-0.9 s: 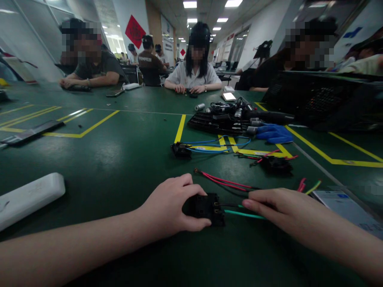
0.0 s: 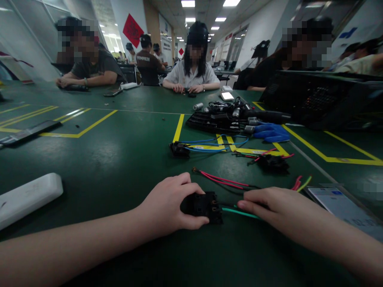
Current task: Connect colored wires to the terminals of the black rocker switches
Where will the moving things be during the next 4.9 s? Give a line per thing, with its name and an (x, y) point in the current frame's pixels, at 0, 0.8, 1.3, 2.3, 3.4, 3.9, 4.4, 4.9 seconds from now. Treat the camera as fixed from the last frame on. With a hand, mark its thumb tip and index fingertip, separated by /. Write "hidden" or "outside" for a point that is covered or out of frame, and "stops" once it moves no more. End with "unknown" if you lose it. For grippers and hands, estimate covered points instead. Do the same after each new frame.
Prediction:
dark green wire: (235, 206) (237, 208) (247, 186) (234, 201) stops
right hand: (236, 201)/(251, 217) (237, 205)/(255, 223) (250, 182)/(267, 204) (238, 188)/(233, 194) (243, 210)/(255, 229) (246, 217)/(257, 236) (247, 211)/(258, 228) (246, 209)/(260, 229)

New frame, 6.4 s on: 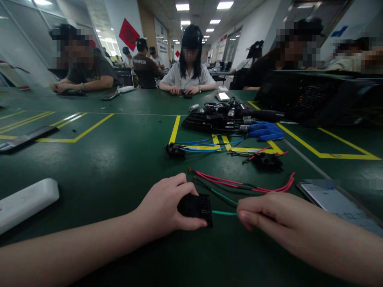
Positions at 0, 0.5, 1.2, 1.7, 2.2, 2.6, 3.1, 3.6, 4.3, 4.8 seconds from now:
right hand: (238, 218)/(257, 238) (237, 213)/(256, 234) (237, 214)/(253, 234) (234, 219)/(251, 240) (239, 210)/(256, 231) (236, 213)/(249, 232) (237, 220)/(250, 239) (238, 211)/(257, 233) (239, 219)/(258, 243) (237, 215)/(251, 237)

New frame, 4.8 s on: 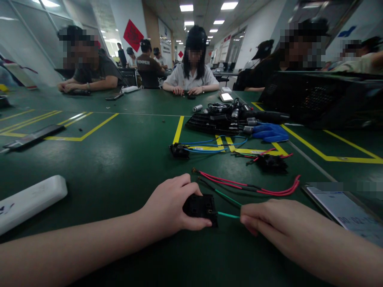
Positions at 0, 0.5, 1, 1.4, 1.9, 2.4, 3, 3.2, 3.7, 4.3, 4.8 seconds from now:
green wire with yellowish end: (236, 217) (238, 216) (238, 211) (237, 218) (237, 211) (234, 220) (238, 214) (234, 219) (239, 215) (234, 215) (226, 180)
right hand: (241, 216)/(255, 238) (244, 217)/(254, 239) (244, 212)/(261, 234) (241, 220)/(258, 239) (245, 210)/(256, 231) (240, 220)/(249, 241) (244, 217)/(260, 237) (239, 221)/(255, 242) (246, 216)/(262, 239) (240, 217)/(257, 237) (242, 186)/(229, 184)

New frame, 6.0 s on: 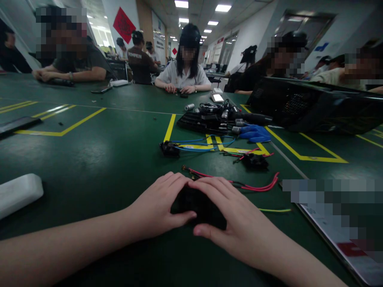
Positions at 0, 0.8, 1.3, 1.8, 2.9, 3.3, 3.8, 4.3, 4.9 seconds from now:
black rocker switch: (199, 207) (217, 185) (217, 184) (220, 184) (204, 172) (204, 171) (202, 167) stops
green wire with yellowish end: (272, 210) (286, 202) hidden hidden hidden hidden (231, 173) stops
bunch of red wires: (239, 186) (266, 186) (281, 196) (283, 195) (201, 160) (196, 157) (226, 167) stops
black rocker switch with blue wires: (170, 148) (170, 148) (165, 156) (163, 156) (187, 206) (187, 191) (184, 186) (190, 200) (189, 200)
left hand: (192, 212)/(193, 193) (169, 160)/(165, 135) (170, 161)/(168, 151) (171, 160)/(168, 153) (190, 220)/(200, 198) (190, 201)/(193, 183) (191, 198)/(189, 181) (194, 216)/(192, 194) (194, 215)/(192, 195)
right hand: (198, 218)/(190, 186) (212, 193)/(207, 171) (214, 192)/(208, 168) (218, 192)/(213, 168) (204, 180)/(208, 151) (212, 186)/(220, 156) (247, 199)/(238, 212) (223, 189)/(224, 198) (224, 194)/(226, 208)

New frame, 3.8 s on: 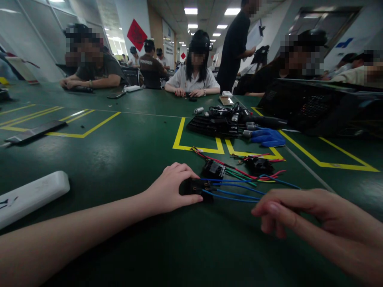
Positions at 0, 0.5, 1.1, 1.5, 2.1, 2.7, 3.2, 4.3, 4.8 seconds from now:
black rocker switch with blue wires: (196, 188) (201, 203) stops
left hand: (202, 201)/(200, 183) (205, 219)/(203, 197) (206, 218)/(203, 197) stops
right hand: (263, 205)/(252, 217) (236, 193)/(236, 202) (236, 198)/(238, 213) (245, 193)/(241, 203) (234, 205)/(239, 223) (244, 193)/(241, 204) (240, 196)/(243, 209) (245, 193)/(245, 204) (238, 201)/(244, 217)

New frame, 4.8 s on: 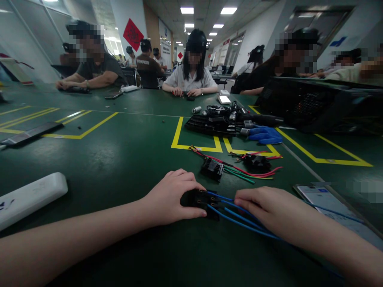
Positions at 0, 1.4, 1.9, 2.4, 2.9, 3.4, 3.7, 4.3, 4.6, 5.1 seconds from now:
left hand: (205, 215)/(205, 195) (204, 215)/(205, 195) (202, 216)/(204, 195) (204, 216)/(198, 195) stops
right hand: (236, 198)/(242, 213) (235, 195)/(239, 209) (242, 188)/(241, 199) (237, 192)/(244, 207) (235, 195)/(242, 210) (240, 189)/(246, 200) (236, 192)/(243, 206) (241, 188)/(248, 199) (235, 194)/(244, 209) (246, 189)/(246, 197)

